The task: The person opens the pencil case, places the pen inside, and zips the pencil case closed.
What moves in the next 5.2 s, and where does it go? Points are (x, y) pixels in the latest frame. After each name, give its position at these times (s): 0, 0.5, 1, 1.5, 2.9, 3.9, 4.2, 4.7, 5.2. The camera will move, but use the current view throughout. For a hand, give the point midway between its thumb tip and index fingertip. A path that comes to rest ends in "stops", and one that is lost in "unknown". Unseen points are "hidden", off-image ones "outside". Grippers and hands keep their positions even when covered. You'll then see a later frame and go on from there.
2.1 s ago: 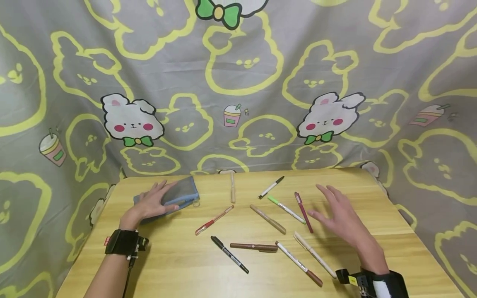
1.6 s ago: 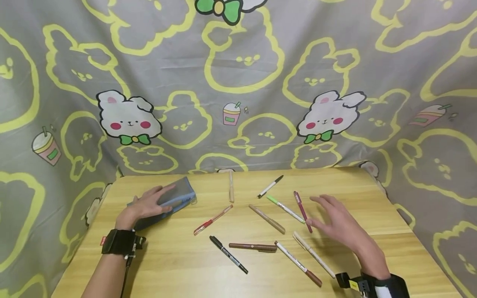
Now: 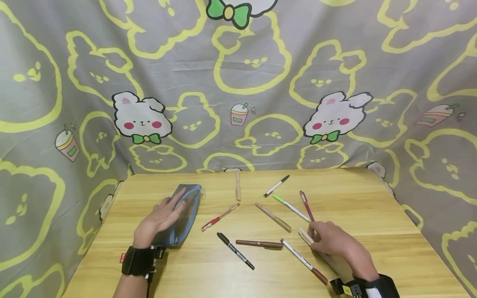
cream pen: (312, 246) (303, 225) (282, 214) (248, 209) (193, 215) hidden hidden hidden hidden
right hand: (316, 244) (304, 221) (287, 212) (254, 210) (204, 202) (265, 195) (295, 186) (314, 201) (313, 209)

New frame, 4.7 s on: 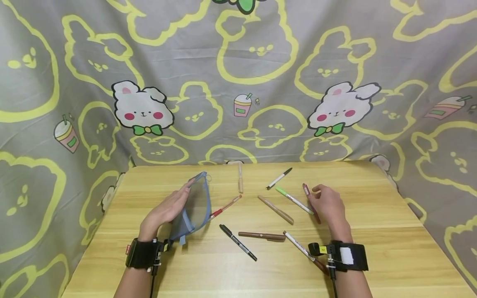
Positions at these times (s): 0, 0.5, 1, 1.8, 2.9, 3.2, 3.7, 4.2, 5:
magenta pen: (312, 203) (310, 196) (310, 189) (281, 190) (245, 201) (235, 204) (226, 202) (209, 198) (203, 215)
right hand: (317, 194) (316, 202) (318, 195) (287, 194) (251, 206) (244, 209) (235, 207) (215, 202) (208, 195)

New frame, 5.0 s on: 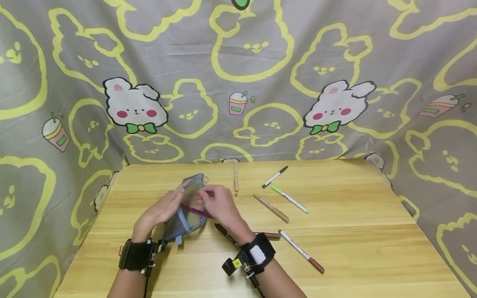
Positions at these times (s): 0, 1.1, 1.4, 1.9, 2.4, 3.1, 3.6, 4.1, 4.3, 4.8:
white pen with green cap: (290, 199) (290, 199) (290, 199) (287, 198) (287, 197) (244, 212) (233, 221) (226, 226) (224, 225) (211, 207)
right hand: (202, 194) (286, 188) (298, 192) (297, 199) (294, 199) (255, 215) (244, 222) (236, 227) (235, 227) (219, 211)

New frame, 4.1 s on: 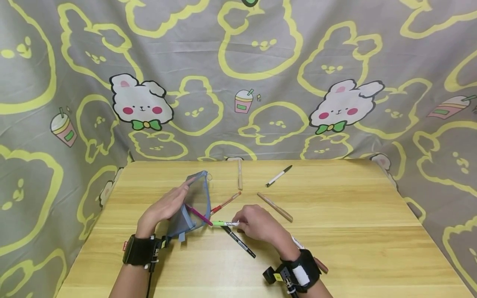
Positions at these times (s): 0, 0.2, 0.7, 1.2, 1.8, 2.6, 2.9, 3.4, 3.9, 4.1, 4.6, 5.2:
white pen with green cap: (231, 224) (229, 223) (216, 205) (187, 194) stops
tan pen: (275, 207) (275, 207) (275, 207) (275, 207) (273, 205) (272, 203) (271, 204) (271, 204) (267, 200) (263, 200) (250, 203) (217, 211)
right hand: (240, 225) (239, 225) (224, 209) (200, 195) (256, 187) (282, 202) (281, 205) (279, 208) (274, 204) (270, 205) (259, 209) (227, 215)

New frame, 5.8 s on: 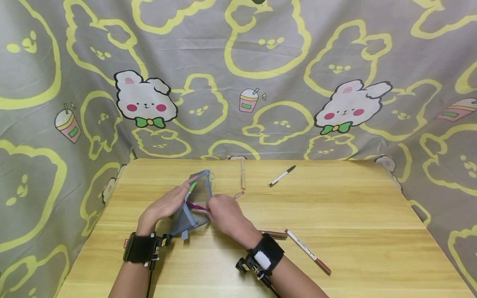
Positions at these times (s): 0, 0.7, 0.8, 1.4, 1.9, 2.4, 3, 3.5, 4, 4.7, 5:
white marker with brown cap: (309, 252) (309, 252) (309, 252) (309, 252) hidden hidden (299, 242) (302, 245) (306, 242) (299, 214) (288, 203)
right hand: (213, 214) (202, 199) (201, 198) (221, 190) (243, 197) (279, 212) (300, 238) (307, 249) (312, 246) (302, 217) (291, 204)

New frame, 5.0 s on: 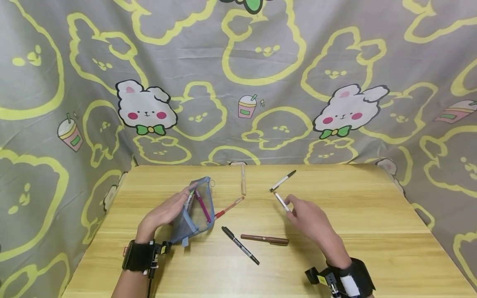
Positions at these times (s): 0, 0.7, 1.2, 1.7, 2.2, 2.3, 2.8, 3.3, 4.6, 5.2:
white marker with brown cap: (287, 208) (261, 202) (239, 207) (226, 206) (208, 202) (201, 205) (192, 206) stops
right hand: (291, 210) (265, 202) (244, 208) (231, 207) (211, 206) (207, 204) (221, 199) (234, 205) (282, 188) (285, 191)

